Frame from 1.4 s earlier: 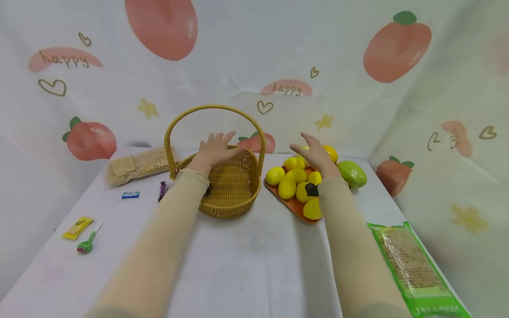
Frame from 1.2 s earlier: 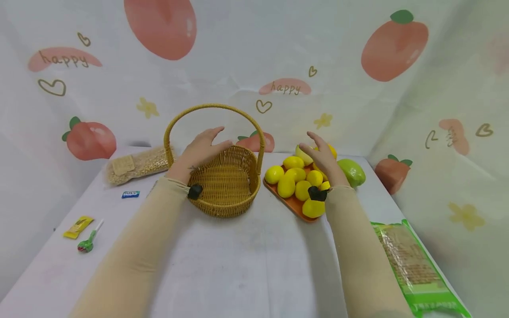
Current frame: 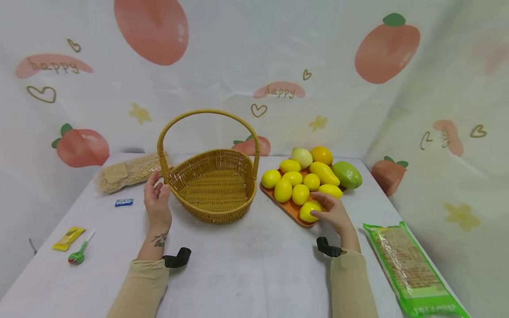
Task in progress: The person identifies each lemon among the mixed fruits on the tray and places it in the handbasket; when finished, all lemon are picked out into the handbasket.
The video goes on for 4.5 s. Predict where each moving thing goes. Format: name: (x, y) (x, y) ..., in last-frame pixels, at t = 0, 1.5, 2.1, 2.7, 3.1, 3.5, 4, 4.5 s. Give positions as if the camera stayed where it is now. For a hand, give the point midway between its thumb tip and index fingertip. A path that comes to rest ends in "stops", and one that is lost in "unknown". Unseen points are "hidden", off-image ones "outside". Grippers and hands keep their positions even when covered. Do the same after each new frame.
yellow lemon: (311, 212) (311, 210) (301, 202) (227, 181) (208, 161) (211, 171) (236, 175) (236, 175)
left hand: (158, 178) (168, 184) stops
right hand: (309, 204) (307, 209) (295, 200) (221, 179) (201, 160) (205, 156) (241, 170) (321, 179)

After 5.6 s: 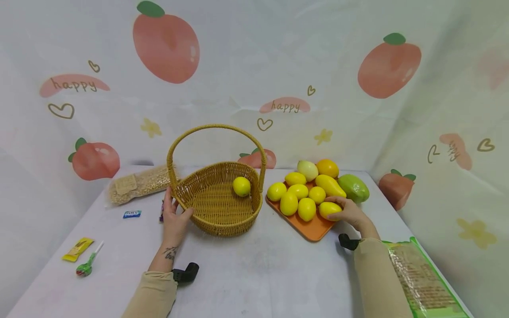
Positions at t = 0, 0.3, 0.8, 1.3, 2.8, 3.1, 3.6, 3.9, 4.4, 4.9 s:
yellow lemon: (331, 211) (333, 210) (304, 208) (237, 189) (220, 186) stops
yellow lemon: (306, 209) (306, 209) (306, 209) (306, 209) (306, 209) (306, 209) (306, 214) (306, 213) (248, 195) (218, 177)
right hand: (325, 209) (328, 207) (300, 205) (231, 185) (285, 181) (303, 195) (300, 208) (299, 207) (242, 188) (210, 172)

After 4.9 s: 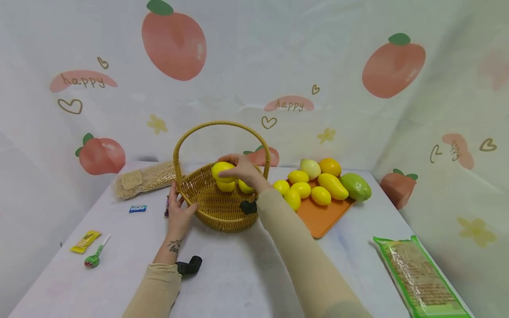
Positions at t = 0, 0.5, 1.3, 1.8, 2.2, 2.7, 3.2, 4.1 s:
yellow lemon: (224, 172) (225, 206) stops
yellow lemon: (321, 196) (321, 196) (321, 196) (320, 197) (322, 196) (299, 196) (247, 185) (241, 200)
right hand: (215, 168) (221, 177) (320, 178) (315, 191) (318, 191) (292, 192) (239, 181) (262, 176)

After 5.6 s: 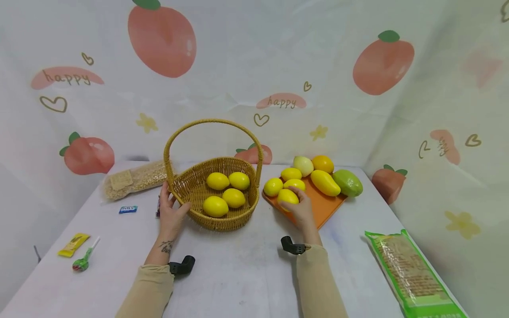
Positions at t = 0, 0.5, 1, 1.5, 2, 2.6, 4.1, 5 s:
yellow lemon: (288, 200) (259, 196) (211, 171) (212, 187) stops
yellow lemon: (295, 185) (295, 185) (295, 185) (295, 185) (295, 185) (295, 185) (299, 188) (221, 178)
right hand: (282, 196) (251, 193) (203, 168) (205, 182) (241, 182) (298, 177) (297, 186) (218, 174)

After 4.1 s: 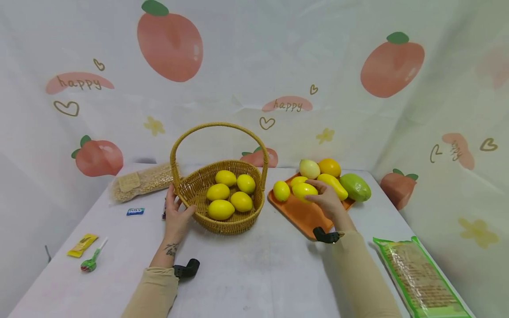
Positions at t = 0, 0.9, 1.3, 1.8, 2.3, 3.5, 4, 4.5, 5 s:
yellow lemon: (305, 192) (226, 181) (211, 177) (209, 193) (199, 200) stops
yellow lemon: (298, 182) (298, 182) (298, 182) (298, 182) (298, 182) (302, 187) (312, 185) (268, 201) (237, 215)
right hand: (302, 189) (223, 177) (206, 174) (209, 180) (243, 185) (300, 186) (310, 181) (265, 198) (239, 197)

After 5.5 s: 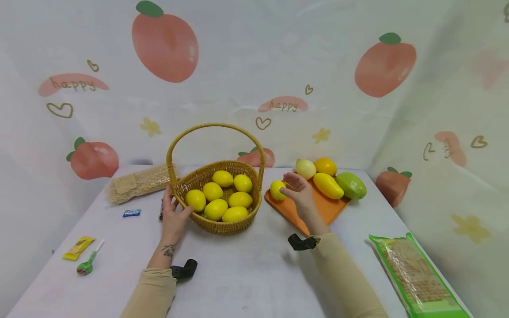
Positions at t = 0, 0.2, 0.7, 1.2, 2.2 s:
yellow lemon: (278, 191) (278, 191) (278, 189) (287, 192) (222, 168)
right hand: (281, 182) (285, 181) (274, 186) (283, 189) (216, 164)

